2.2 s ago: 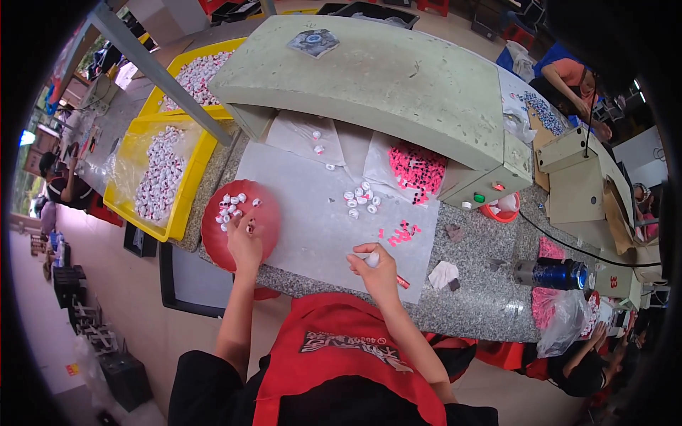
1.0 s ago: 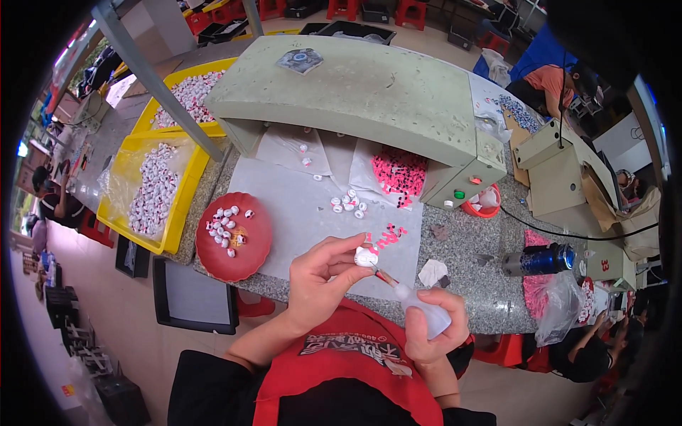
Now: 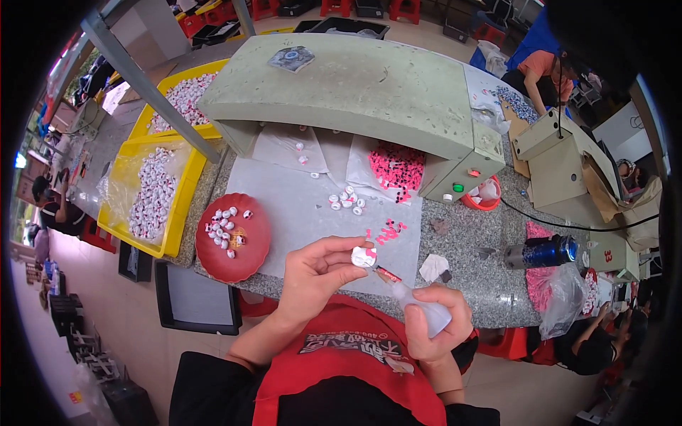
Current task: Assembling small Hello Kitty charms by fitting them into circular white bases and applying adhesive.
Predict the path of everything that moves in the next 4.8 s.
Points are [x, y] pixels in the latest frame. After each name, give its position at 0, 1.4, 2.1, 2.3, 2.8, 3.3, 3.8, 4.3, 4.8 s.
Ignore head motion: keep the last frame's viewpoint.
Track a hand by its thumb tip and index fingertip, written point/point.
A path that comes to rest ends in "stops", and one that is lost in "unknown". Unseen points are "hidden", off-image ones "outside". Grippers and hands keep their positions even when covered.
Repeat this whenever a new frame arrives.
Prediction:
translucent glue bottle: [425, 313] [390, 244] [405, 269] [401, 277] [404, 273] [397, 271] [398, 268] [377, 263] [399, 260]
white Hello Kitty head charm: [363, 257] [347, 232] [363, 260] [361, 259] [364, 256] [362, 248] [361, 263] hidden hidden
left hand: [359, 271]/[361, 241] [345, 245]/[342, 217] [357, 272]/[364, 246] [356, 270]/[363, 247] [360, 263]/[366, 245] [352, 250]/[359, 237] [355, 270]/[357, 254] [257, 230]/[250, 219] [343, 210]/[337, 201]
right hand: [408, 305]/[420, 293] [380, 245]/[384, 241] [375, 271]/[381, 264] [371, 270]/[377, 257] [372, 267]/[377, 256] [368, 263]/[375, 248] [366, 271]/[369, 258] [355, 258]/[357, 259] [379, 258]/[386, 250]

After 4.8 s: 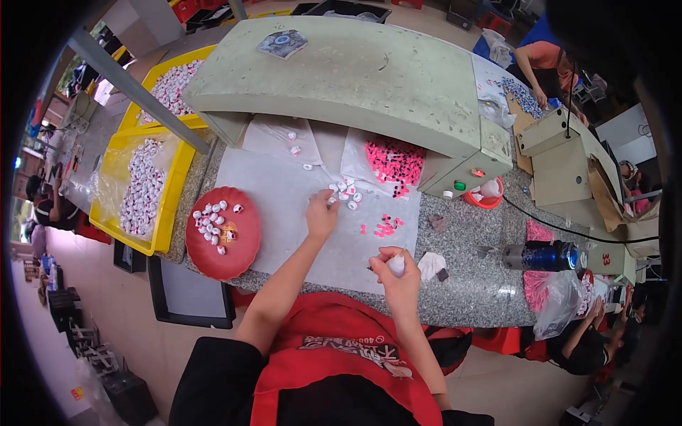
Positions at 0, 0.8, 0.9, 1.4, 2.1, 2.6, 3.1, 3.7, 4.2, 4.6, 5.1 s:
translucent glue bottle: [395, 264] [416, 325] [417, 325] [416, 327] [421, 325] [421, 324] [428, 316] [419, 318] [422, 320] [463, 268] [437, 267]
white Hello Kitty head charm: [331, 199] [359, 263] [359, 263] [358, 263] [357, 264] [355, 262] [349, 260] [354, 263] [356, 262] [346, 251] [366, 257]
crumpled white tissue: [430, 265] [430, 265] [430, 265] [430, 265] [430, 265] [430, 265] [430, 265] [430, 265] [430, 265] [430, 265] [417, 263]
left hand: [337, 204]/[332, 195] [360, 273]/[357, 250] unknown
right hand: [375, 261]/[382, 253] [397, 315]/[414, 302] [398, 314]/[414, 301] [399, 316]/[410, 305] [405, 315]/[415, 304] [404, 313]/[416, 302] [413, 307]/[423, 292] [403, 309]/[413, 295] [406, 312]/[415, 297] [455, 269]/[461, 258] [420, 263]/[421, 263]

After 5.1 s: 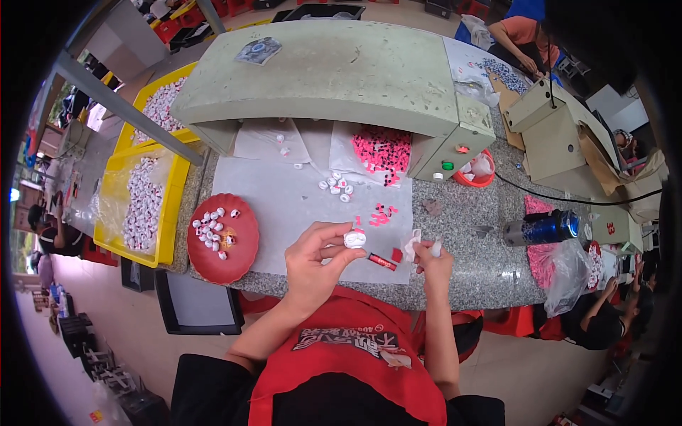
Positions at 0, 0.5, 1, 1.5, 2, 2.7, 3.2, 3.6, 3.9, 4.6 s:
translucent glue bottle: [435, 249] [406, 275] [453, 262] [454, 253] [378, 224] [405, 263] [402, 267] [401, 270] [402, 273] [422, 240]
white Hello Kitty head charm: [354, 240] [362, 247] [370, 255] [358, 245] [331, 224] [354, 238] [355, 252] [356, 258] [357, 261] [357, 254]
small pink plastic insert: hidden hidden hidden hidden hidden [355, 253] [357, 256] [359, 263] [360, 267] [357, 262]
crumpled white tissue: [412, 246] [362, 262] [419, 248] [439, 237] [435, 232] stops
left hand: [356, 251]/[350, 226] [361, 260]/[360, 239] [372, 268]/[371, 240] [361, 259]/[359, 229] [334, 239]/[327, 208] [347, 253]/[353, 226] [349, 265]/[355, 238] [353, 268]/[357, 247] [354, 269]/[358, 251] [344, 253]/[354, 237]
right hand: [417, 246]/[418, 247] [374, 261]/[384, 257] [430, 248]/[439, 241] [443, 245]/[445, 237] [374, 225]/[380, 222] [372, 258]/[376, 253] [368, 262]/[376, 253] [366, 267]/[372, 255] [366, 270]/[371, 260] [402, 242]/[406, 235]

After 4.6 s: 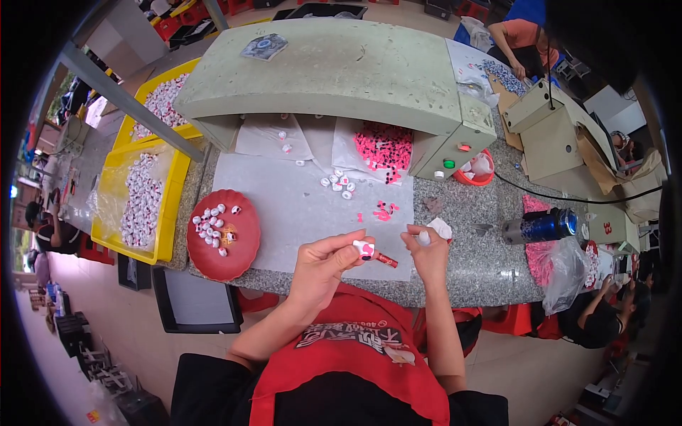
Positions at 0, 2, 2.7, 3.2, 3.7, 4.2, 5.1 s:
translucent glue bottle: [424, 237] [388, 272] [410, 250] [466, 103] [411, 253] [408, 301] [412, 303]
white Hello Kitty head charm: [363, 248] [366, 248] [356, 245] [337, 235] [348, 235] [346, 240] [350, 242]
small pink plastic insert: [365, 256] [372, 252] [366, 238] [415, 92] stops
left hand: [351, 248]/[361, 231] [362, 256]/[364, 242] [357, 254]/[352, 237] [344, 248]/[336, 226] [347, 251]/[339, 217] [343, 256]/[337, 223] [347, 259]/[341, 226]
right hand: [405, 239]/[409, 232] [377, 251]/[380, 243] [382, 243]/[384, 238] [442, 101]/[442, 102] [398, 266]/[410, 230] [384, 291]/[399, 275] [392, 295]/[402, 280]

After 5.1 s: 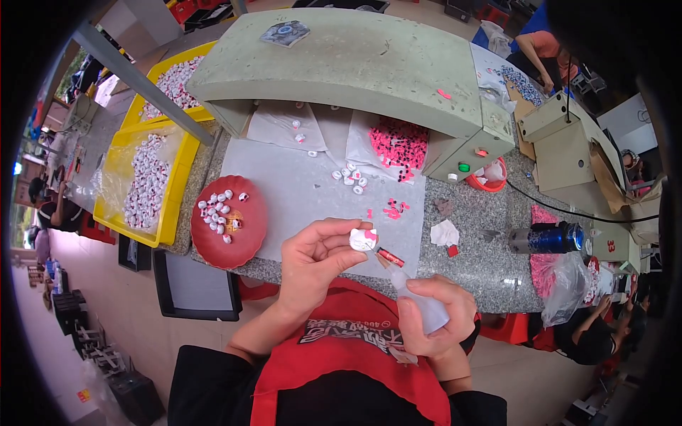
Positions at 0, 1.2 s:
translucent glue bottle: [424, 308] [427, 292]
right hand: [404, 298]/[416, 283] [410, 281]/[416, 267]

